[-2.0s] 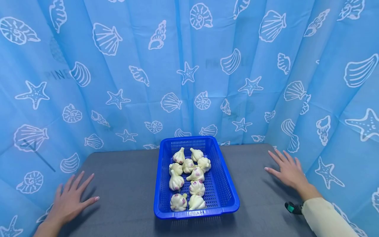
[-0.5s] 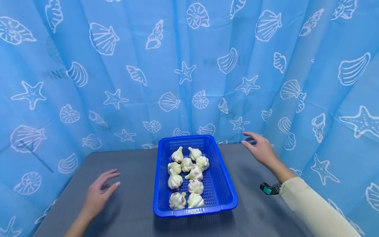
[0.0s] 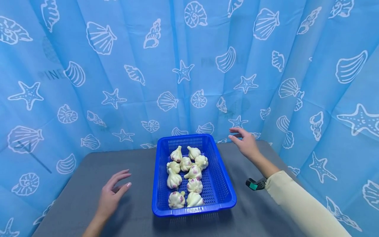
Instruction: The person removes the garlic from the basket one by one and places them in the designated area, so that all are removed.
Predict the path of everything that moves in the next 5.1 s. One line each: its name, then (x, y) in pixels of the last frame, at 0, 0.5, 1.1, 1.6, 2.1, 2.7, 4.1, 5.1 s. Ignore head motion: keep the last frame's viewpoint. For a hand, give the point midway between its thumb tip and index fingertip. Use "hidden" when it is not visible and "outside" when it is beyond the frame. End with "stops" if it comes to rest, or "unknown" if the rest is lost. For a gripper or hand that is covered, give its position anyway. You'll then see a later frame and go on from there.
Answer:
white garlic bulb: (201, 161) (201, 161) (201, 161) (201, 161) (199, 164) (197, 160) (202, 141) (222, 140)
left hand: (133, 177) (145, 175) (156, 174) (162, 173) (163, 176) stops
right hand: (233, 133) (219, 134) (203, 143) (197, 153) (198, 156) (201, 159) (204, 141) (225, 139)

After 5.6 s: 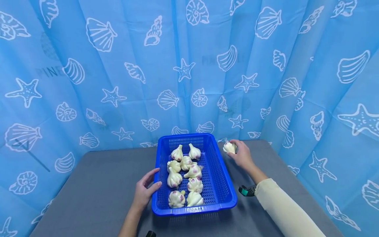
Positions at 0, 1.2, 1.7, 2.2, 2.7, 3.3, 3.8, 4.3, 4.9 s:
white garlic bulb: (230, 147) (233, 155) (229, 153) (224, 149) stops
right hand: (233, 148) (237, 154) (234, 151) (230, 149) (231, 145) (229, 134) (220, 129) (210, 132) (199, 139)

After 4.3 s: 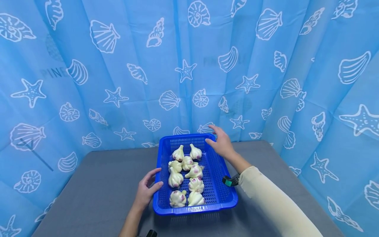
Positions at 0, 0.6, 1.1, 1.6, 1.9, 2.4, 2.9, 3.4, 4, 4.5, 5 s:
white garlic bulb: (188, 163) (188, 163) (188, 163) (188, 163) (187, 163) (187, 163) (190, 159) (192, 154) (201, 147) (215, 141) (228, 144)
right hand: (211, 132) (200, 139) (191, 149) (187, 159) (187, 162) (189, 161) (191, 157) (193, 151) (203, 144) (218, 139) (231, 141)

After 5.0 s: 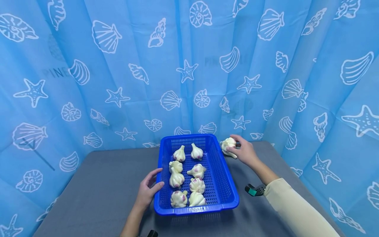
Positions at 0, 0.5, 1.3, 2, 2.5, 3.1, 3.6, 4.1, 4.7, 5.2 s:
white garlic bulb: (229, 145) (238, 151) stops
right hand: (232, 142) (242, 148) (248, 151) (245, 149) (250, 152) (250, 153) (245, 148) (234, 142) (217, 141) (206, 144)

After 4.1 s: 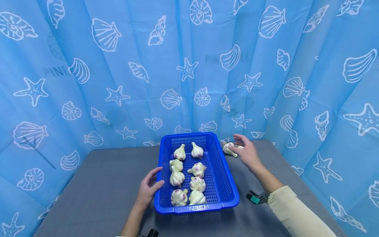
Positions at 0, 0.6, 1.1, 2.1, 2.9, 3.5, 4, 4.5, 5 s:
white garlic bulb: (198, 170) (198, 170) (198, 170) (198, 170) (197, 170) (198, 169) (199, 167) (202, 163) (209, 157)
right hand: (235, 140) (217, 140) (206, 143) (194, 156) (197, 166) (199, 166) (201, 164) (204, 161) (212, 154)

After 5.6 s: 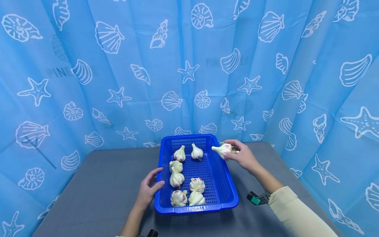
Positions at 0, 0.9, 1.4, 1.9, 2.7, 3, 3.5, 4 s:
white garlic bulb: (224, 151) (245, 158) (256, 160) (261, 159) (259, 156) (260, 156) (259, 154) (255, 152)
right hand: (227, 149) (247, 156) (258, 159) (264, 158) (262, 154) (265, 154) (264, 154) (262, 153)

